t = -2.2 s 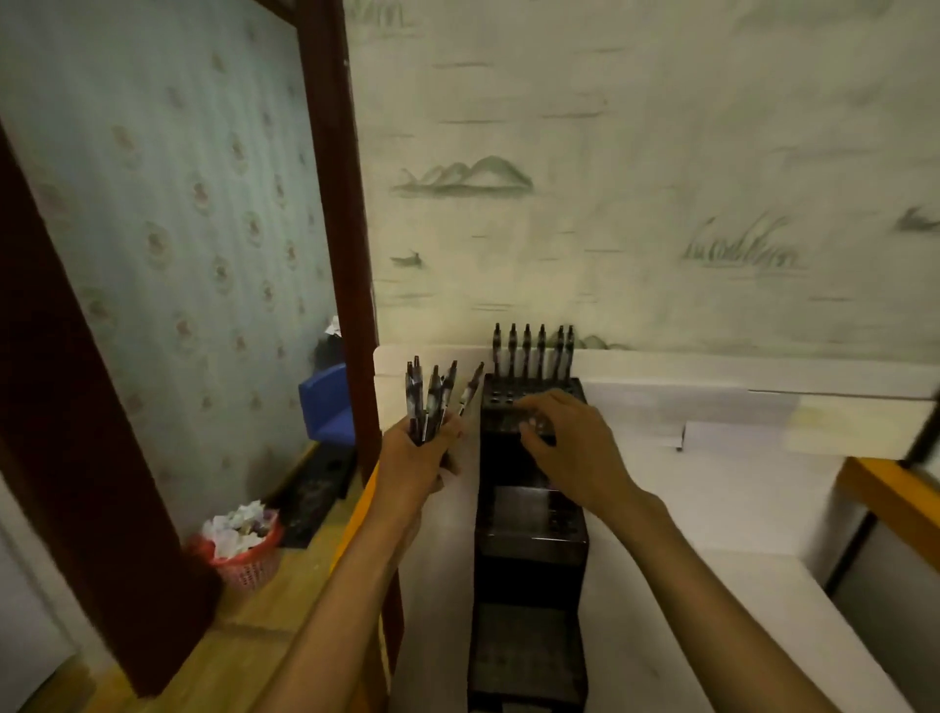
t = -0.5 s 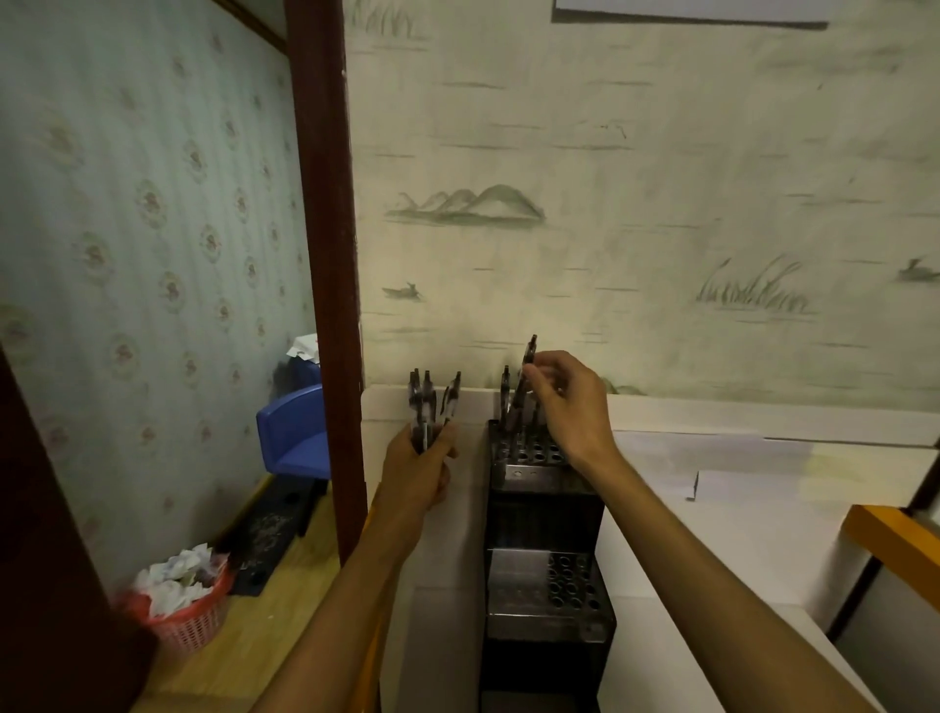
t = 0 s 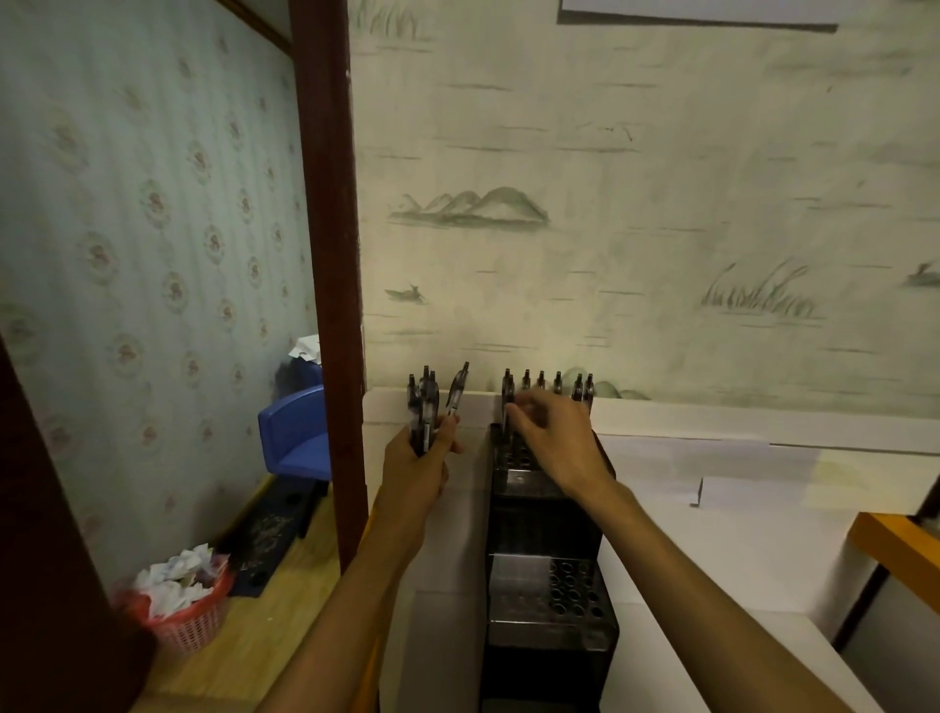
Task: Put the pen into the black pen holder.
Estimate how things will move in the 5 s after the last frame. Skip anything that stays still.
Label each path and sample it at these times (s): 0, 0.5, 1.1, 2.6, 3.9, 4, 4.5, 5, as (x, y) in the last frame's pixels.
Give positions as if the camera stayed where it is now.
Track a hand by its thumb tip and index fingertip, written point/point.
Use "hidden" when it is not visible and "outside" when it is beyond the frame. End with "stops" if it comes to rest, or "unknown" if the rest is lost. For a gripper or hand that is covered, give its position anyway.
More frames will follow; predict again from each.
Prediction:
bunch of black pens: (423, 409) (432, 408) (456, 404) (451, 403) (471, 409) (470, 410) hidden hidden
black click pen: (455, 394) (479, 395) (506, 392) (525, 412) hidden hidden hidden hidden
black click pen: hidden hidden hidden (482, 399) (564, 376) (564, 375) (549, 391) (542, 415)
left hand: (446, 417)/(454, 425) (473, 424)/(469, 419) (484, 418)/(486, 417) (475, 424)/(483, 439) (486, 434)/(498, 446) (485, 436)/(490, 440) (474, 426)/(484, 432) (479, 429)/(491, 437)
right hand: (510, 404)/(510, 397) (511, 389)/(511, 397) (512, 379)/(510, 384) (534, 398)/(536, 400) (578, 361)/(573, 360) (578, 360)/(574, 355) (554, 382)/(554, 371) (542, 408)/(543, 399)

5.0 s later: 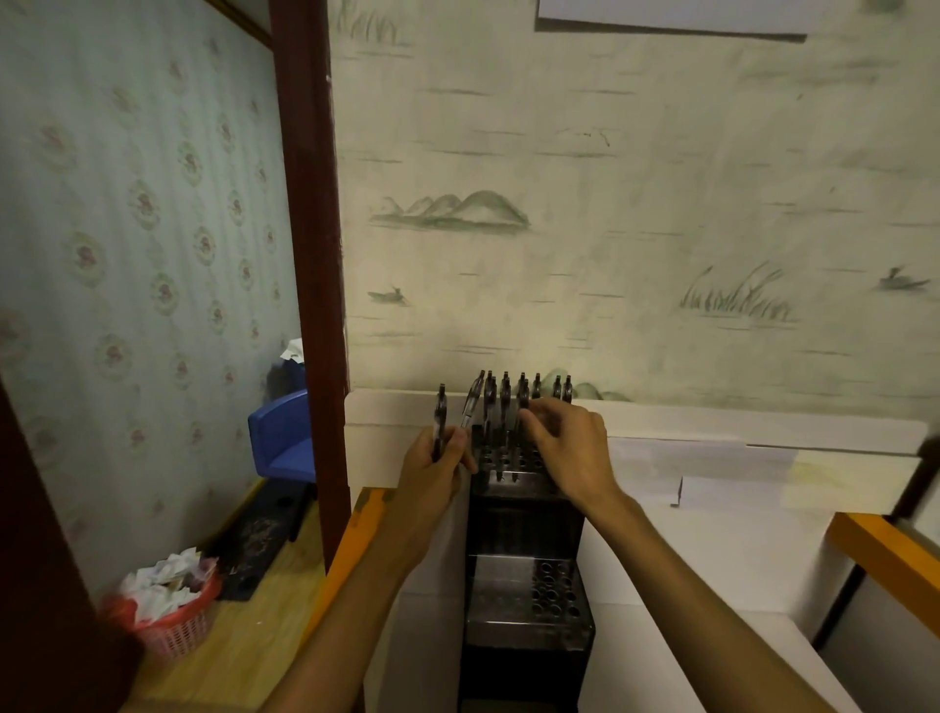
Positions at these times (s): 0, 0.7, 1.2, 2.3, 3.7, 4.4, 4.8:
black click pen: (472, 403) (498, 420) (550, 389) (540, 416) hidden hidden hidden
black click pen: (441, 418) (458, 415) (458, 412) (478, 407) (564, 384) (555, 416) hidden
left hand: (458, 430)/(470, 438) (496, 439)/(489, 430) (465, 431)/(479, 441) (464, 432)/(488, 428) (476, 433)/(477, 426) (477, 452)/(481, 447) (510, 473)/(512, 452)
right hand: (521, 409)/(523, 401) (509, 401)/(505, 406) (569, 373)/(559, 374) (548, 415)/(543, 415) (570, 370)/(569, 361) (556, 416)/(559, 406) (572, 453)/(570, 442)

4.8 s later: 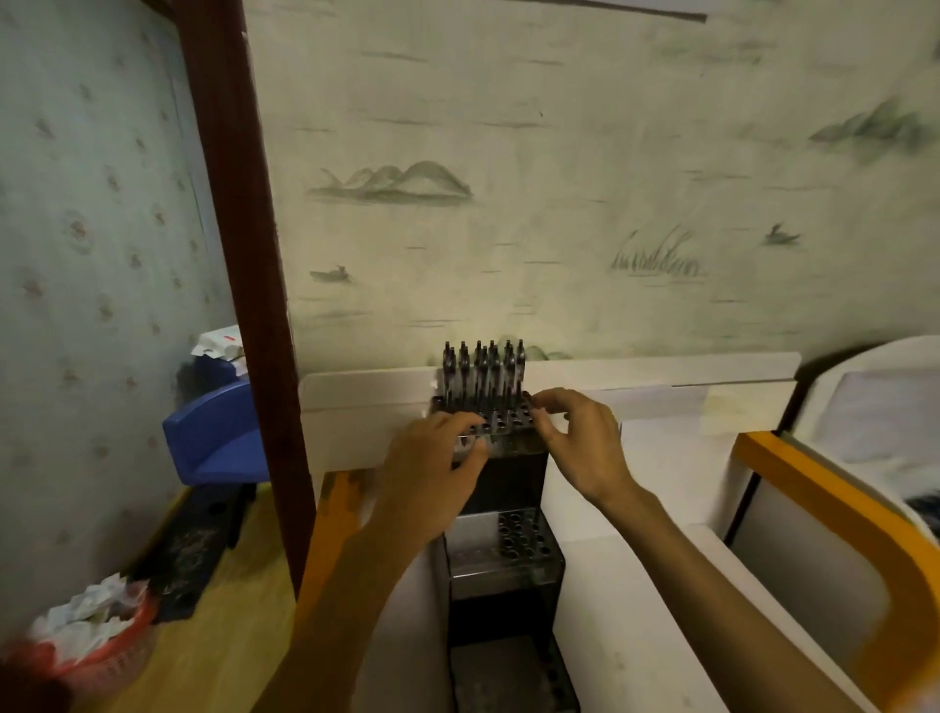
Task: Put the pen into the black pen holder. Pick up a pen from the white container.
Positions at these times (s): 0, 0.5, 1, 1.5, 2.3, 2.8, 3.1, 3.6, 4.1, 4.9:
bunch of black pens: hidden hidden hidden hidden hidden hidden hidden hidden (867, 534) (829, 513)
black click pen: hidden hidden hidden hidden (927, 560) (895, 554) (893, 547) hidden hidden hidden
left hand: (483, 436)/(481, 416) (657, 490)/(657, 457) outside outside outside/(939, 570) (911, 561)/(883, 564) (908, 535)/(866, 547) (891, 536)/(851, 539) (895, 537)/(856, 539) (846, 530)/(822, 519)
right hand: (533, 411)/(530, 402) (688, 487)/(681, 472) outside outside outside outside outside outside outside outside

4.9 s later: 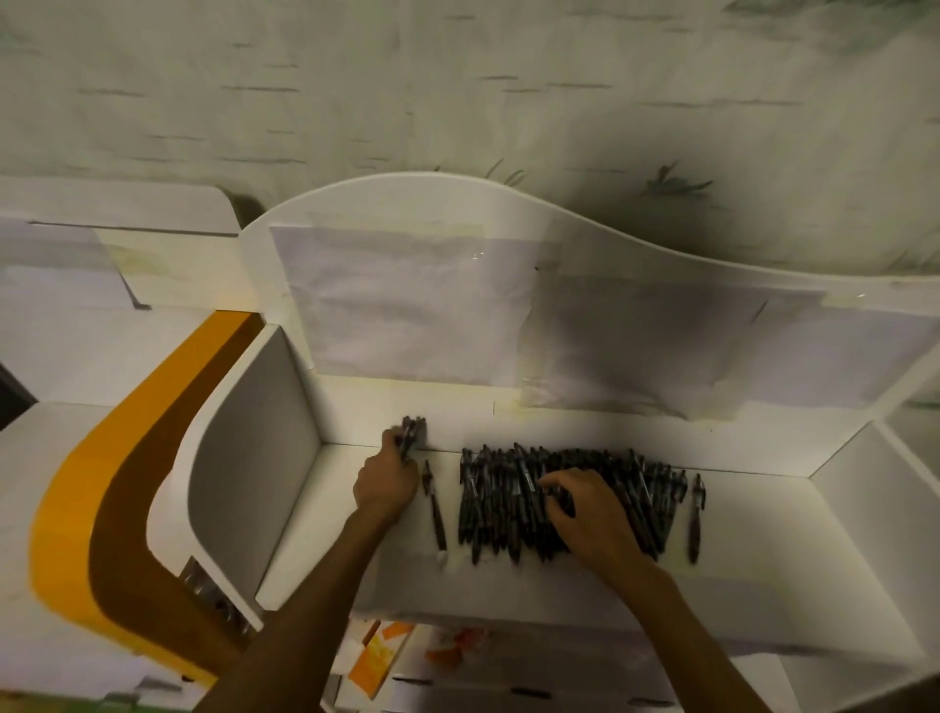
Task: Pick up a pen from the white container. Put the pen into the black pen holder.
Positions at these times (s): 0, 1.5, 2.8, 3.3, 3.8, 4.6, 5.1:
bunch of black pens: (408, 438) (350, 452) outside outside outside outside outside
left hand: (407, 462)/(397, 444) (373, 455)/(356, 455) outside outside outside outside outside
right hand: (547, 495)/(538, 479) (489, 465)/(478, 453) outside outside outside outside outside

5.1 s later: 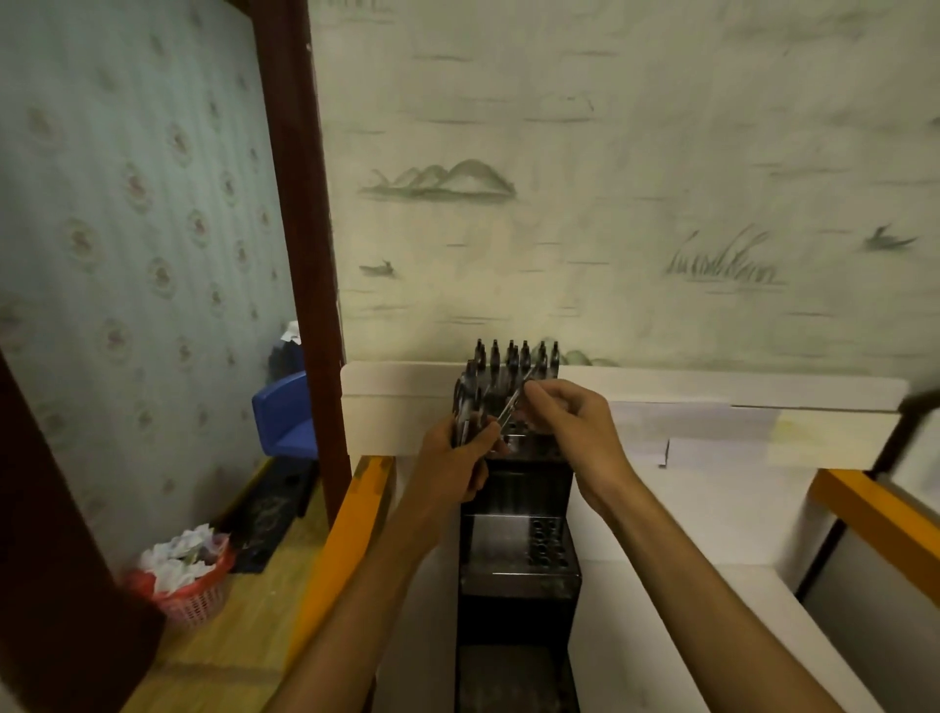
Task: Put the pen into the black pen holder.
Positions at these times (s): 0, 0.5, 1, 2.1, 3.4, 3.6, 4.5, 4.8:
bunch of black pens: (466, 407) (437, 402) (438, 398) (444, 394) (408, 393) (417, 387) (419, 393) hidden
black click pen: (513, 401) (580, 354) (563, 364) (553, 374) hidden hidden hidden hidden
black click pen: hidden (455, 402) (459, 395) (474, 395) (477, 394) (475, 395) hidden hidden
black click pen: hidden hidden hidden hidden (428, 389) (442, 389) (503, 359) (506, 359)
left hand: (491, 424)/(498, 429) (454, 430)/(455, 445) (461, 419)/(460, 426) (473, 413)/(471, 402) (422, 413)/(426, 423) (429, 414)/(435, 426) (426, 409)/(442, 422) (430, 414)/(445, 417)
right hand: (529, 386)/(518, 389) (595, 334)/(588, 333) (570, 351)/(564, 345) (486, 390)/(480, 389) (474, 382)/(481, 376) (482, 377)/(490, 403) (514, 338)/(512, 337) (510, 341)/(515, 330)

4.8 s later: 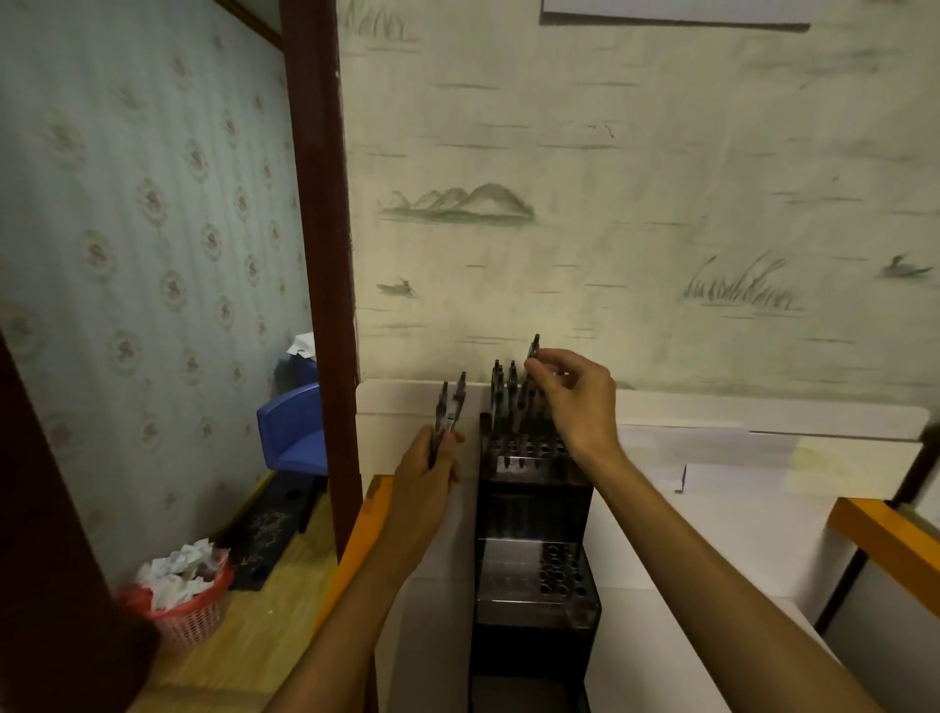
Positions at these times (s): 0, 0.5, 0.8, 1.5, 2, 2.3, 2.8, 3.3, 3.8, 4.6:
black click pen: (524, 381) (514, 416) hidden hidden hidden hidden hidden hidden hidden hidden
black click pen: (457, 403) (465, 401) (483, 407) (549, 370) (537, 387) (529, 416) hidden hidden hidden hidden
black click pen: (439, 416) (446, 415) (457, 414) (454, 414) (463, 406) (473, 405) (507, 413) (544, 393) (560, 383) hidden
left hand: (448, 435)/(463, 438) (453, 438)/(464, 448) (466, 431)/(485, 440) (462, 429)/(474, 444) (455, 431)/(464, 441) (461, 432)/(466, 440) (494, 432)/(501, 442) (501, 439)/(502, 444) (491, 440)/(487, 426) (511, 463)/(509, 446)
right hand: (530, 363)/(534, 351) (511, 399)/(516, 396) (512, 402)/(505, 399) (562, 359)/(554, 355) (546, 376)/(542, 365) (534, 403)/(531, 391) (527, 410)/(520, 407) (560, 379)/(549, 378) (567, 366)/(564, 355) (564, 441)/(559, 427)

